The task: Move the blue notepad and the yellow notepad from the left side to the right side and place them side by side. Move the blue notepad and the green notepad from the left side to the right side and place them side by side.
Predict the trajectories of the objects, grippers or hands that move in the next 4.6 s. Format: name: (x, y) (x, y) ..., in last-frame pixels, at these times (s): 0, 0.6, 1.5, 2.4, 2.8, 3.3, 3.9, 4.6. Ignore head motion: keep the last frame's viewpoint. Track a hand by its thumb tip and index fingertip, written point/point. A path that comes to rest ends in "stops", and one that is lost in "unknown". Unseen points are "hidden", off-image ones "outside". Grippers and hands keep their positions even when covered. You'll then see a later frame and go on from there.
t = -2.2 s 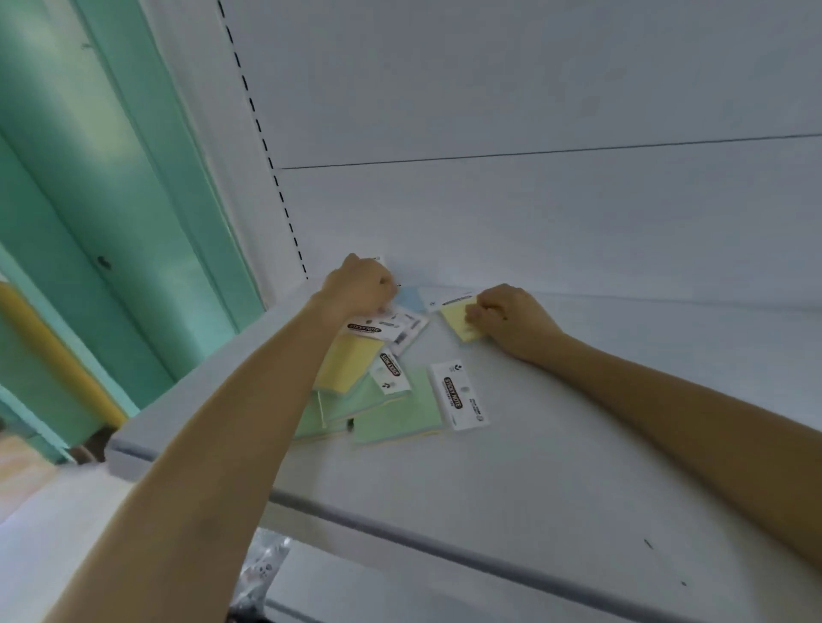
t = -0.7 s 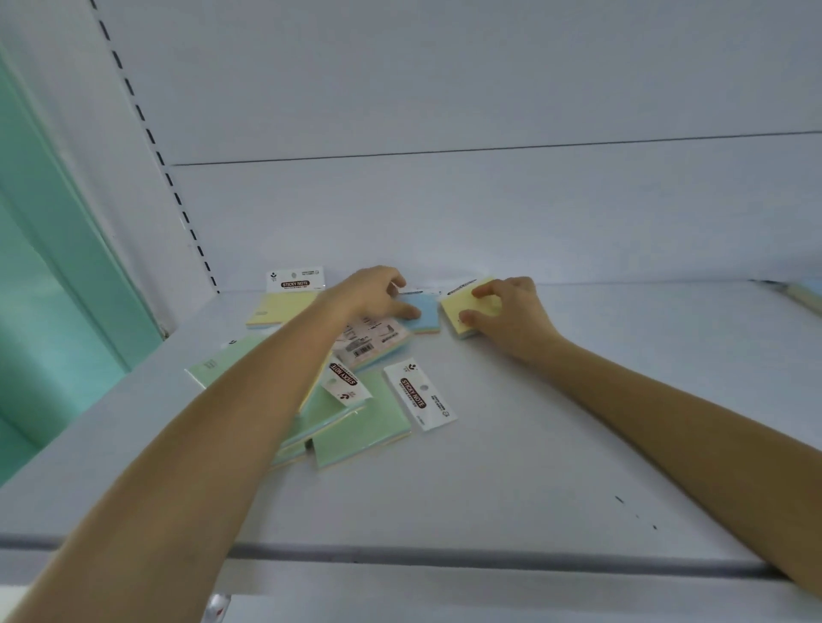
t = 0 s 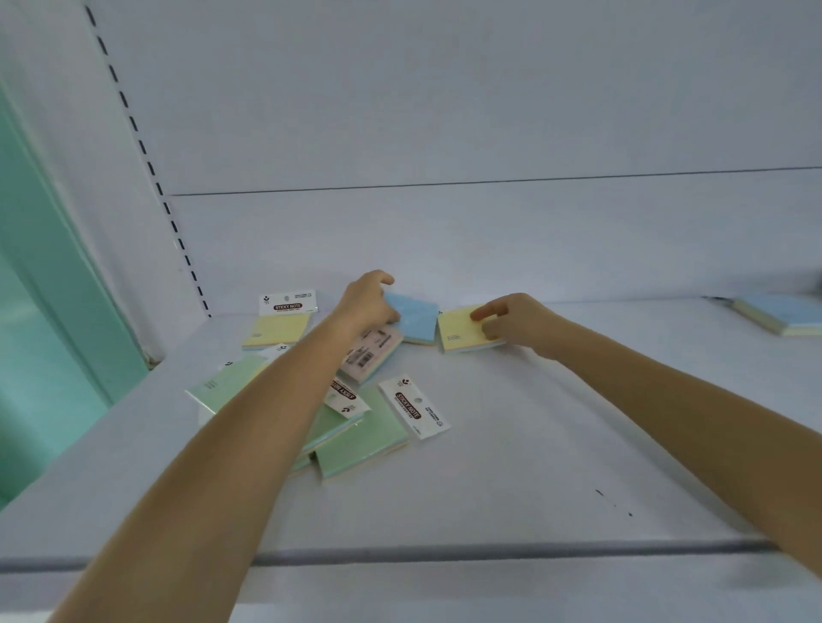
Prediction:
blue notepad: (411, 317) (507, 278) (777, 293) (799, 311) (779, 303) stops
yellow notepad: (466, 328) (595, 331) outside outside outside outside stops
left hand: (397, 314)/(391, 279) (489, 275)/(496, 250) (815, 305)/(787, 282) outside outside outside (698, 372)/(663, 353) (289, 355)/(281, 343)
right hand: (485, 330)/(469, 320) (640, 345)/(614, 314) outside outside outside outside (702, 327)/(664, 298) (399, 421)/(368, 404)

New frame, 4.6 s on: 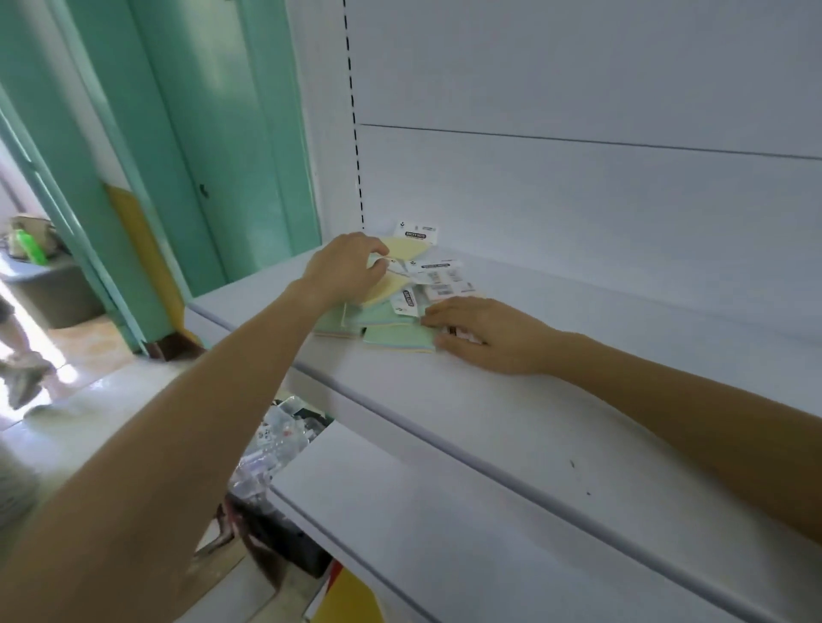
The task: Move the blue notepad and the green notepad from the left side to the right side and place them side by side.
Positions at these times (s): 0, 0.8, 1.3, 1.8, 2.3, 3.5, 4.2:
blue notepad: (446, 288) hidden hidden (514, 276) (526, 281) outside outside
green notepad: (405, 335) (511, 306) (541, 313) (569, 310) (609, 324) outside outside
left hand: (383, 260)/(385, 252) (489, 299)/(490, 278) (484, 291)/(487, 290) (491, 269)/(492, 247) (505, 276)/(528, 255) outside outside
right hand: (436, 336)/(424, 318) (507, 318)/(533, 299) (543, 323)/(556, 305) (575, 326)/(586, 302) (636, 355)/(632, 310) outside outside

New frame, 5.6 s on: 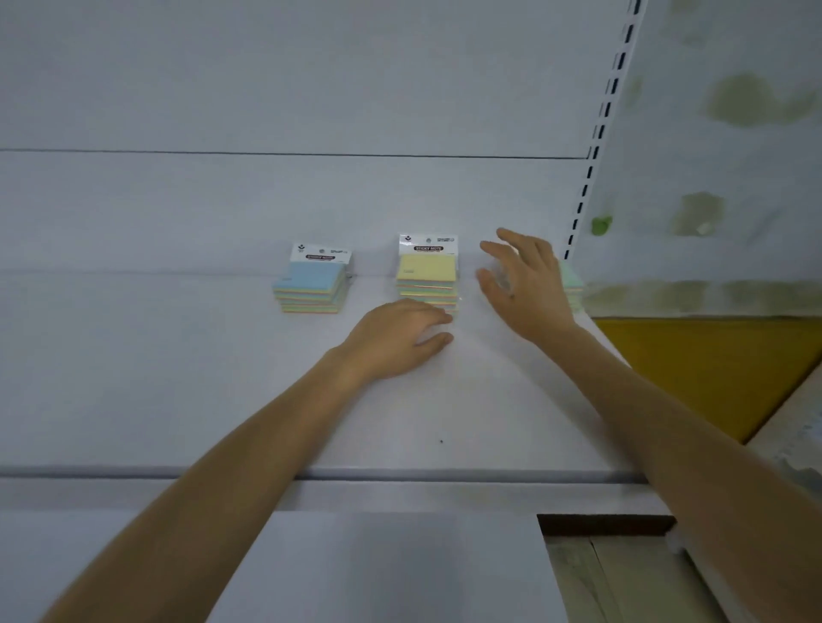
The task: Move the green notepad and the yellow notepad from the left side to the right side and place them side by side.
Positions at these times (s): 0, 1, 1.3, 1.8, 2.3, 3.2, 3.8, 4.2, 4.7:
green notepad: hidden hidden hidden outside outside (163, 297) (321, 259) (330, 240) (353, 230)
yellow notepad: outside outside outside outside outside (191, 359) (392, 327) (427, 257) (427, 255)
left hand: (449, 331)/(452, 313) outside outside outside outside (107, 285)/(137, 259) (272, 248)/(295, 225) (290, 230)/(302, 212) (312, 222)/(322, 199)
right hand: (479, 272)/(485, 256) outside outside outside outside (244, 380)/(254, 324) (439, 343)/(437, 298) (468, 257)/(460, 230) (465, 252)/(456, 234)

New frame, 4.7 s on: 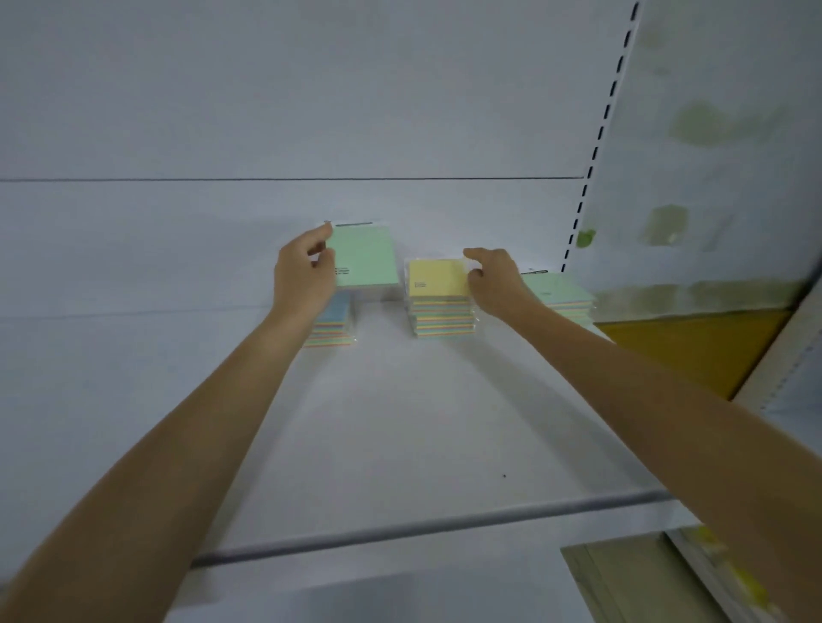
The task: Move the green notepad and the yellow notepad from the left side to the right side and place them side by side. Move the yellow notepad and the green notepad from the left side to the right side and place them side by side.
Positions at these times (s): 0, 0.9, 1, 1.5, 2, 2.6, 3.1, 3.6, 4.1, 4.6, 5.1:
green notepad: (362, 256) (554, 284) (558, 285) (551, 281) stops
yellow notepad: outside outside outside outside outside outside outside outside outside outside (250, 320)
green notepad: outside outside outside outside outside outside outside outside outside outside (360, 441)
left hand: (323, 250)/(329, 226) (541, 279)/(527, 272) (557, 283)/(535, 275) (559, 283)/(537, 262) (323, 307)/(323, 282) outside outside outside outside outside (232, 328)/(252, 283)
right hand: (477, 273)/(463, 254) (520, 377)/(513, 341) (520, 378)/(512, 342) (519, 379)/(512, 343) (360, 377)/(360, 343) outside outside outside outside (17, 381)/(11, 334) (399, 464)/(392, 399)

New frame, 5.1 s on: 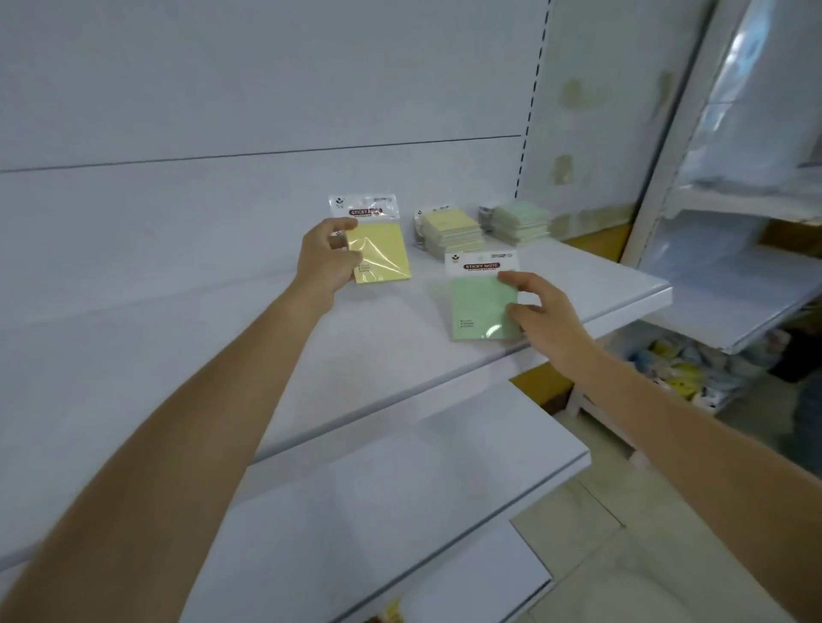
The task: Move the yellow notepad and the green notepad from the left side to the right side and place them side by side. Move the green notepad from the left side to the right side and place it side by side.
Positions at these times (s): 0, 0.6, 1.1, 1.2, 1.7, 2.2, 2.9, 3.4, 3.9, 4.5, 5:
yellow notepad: (376, 248) (442, 207) (450, 212) stops
green notepad: (484, 303) (531, 237) (530, 187) (524, 195) (520, 204) stops
left hand: (355, 260)/(357, 226) (433, 208)/(420, 195) (442, 196)/(436, 188) (474, 199)/(466, 196) (523, 266)/(505, 255) (507, 260)/(485, 260) (123, 419)/(100, 406) outside outside outside outside
right hand: (514, 307)/(497, 274) (551, 241)/(537, 218) (548, 186)/(534, 171) (543, 190)/(528, 178) (527, 201)/(518, 208) (501, 238)/(480, 235) (176, 353)/(142, 335) outside outside outside outside

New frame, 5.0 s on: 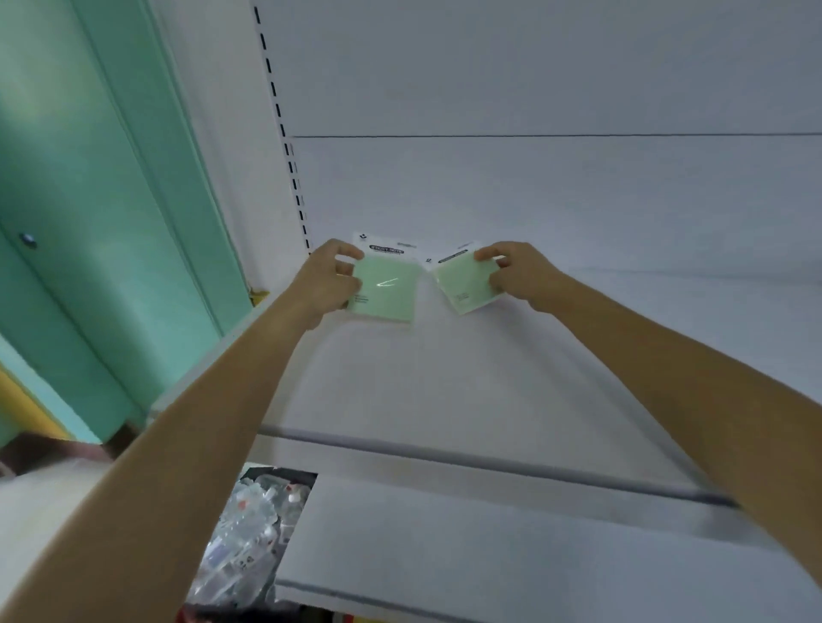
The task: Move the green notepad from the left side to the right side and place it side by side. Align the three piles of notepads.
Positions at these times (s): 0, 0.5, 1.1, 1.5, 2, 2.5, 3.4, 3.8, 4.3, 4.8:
green notepad: (384, 284) (644, 285) outside outside outside hidden hidden hidden hidden hidden
green notepad: (466, 279) (802, 330) outside outside outside outside outside stops
left hand: (357, 284)/(364, 257) (607, 283)/(619, 254) outside outside outside outside outside outside outside outside
right hand: (497, 279)/(474, 258) outside outside outside outside outside outside outside outside outside

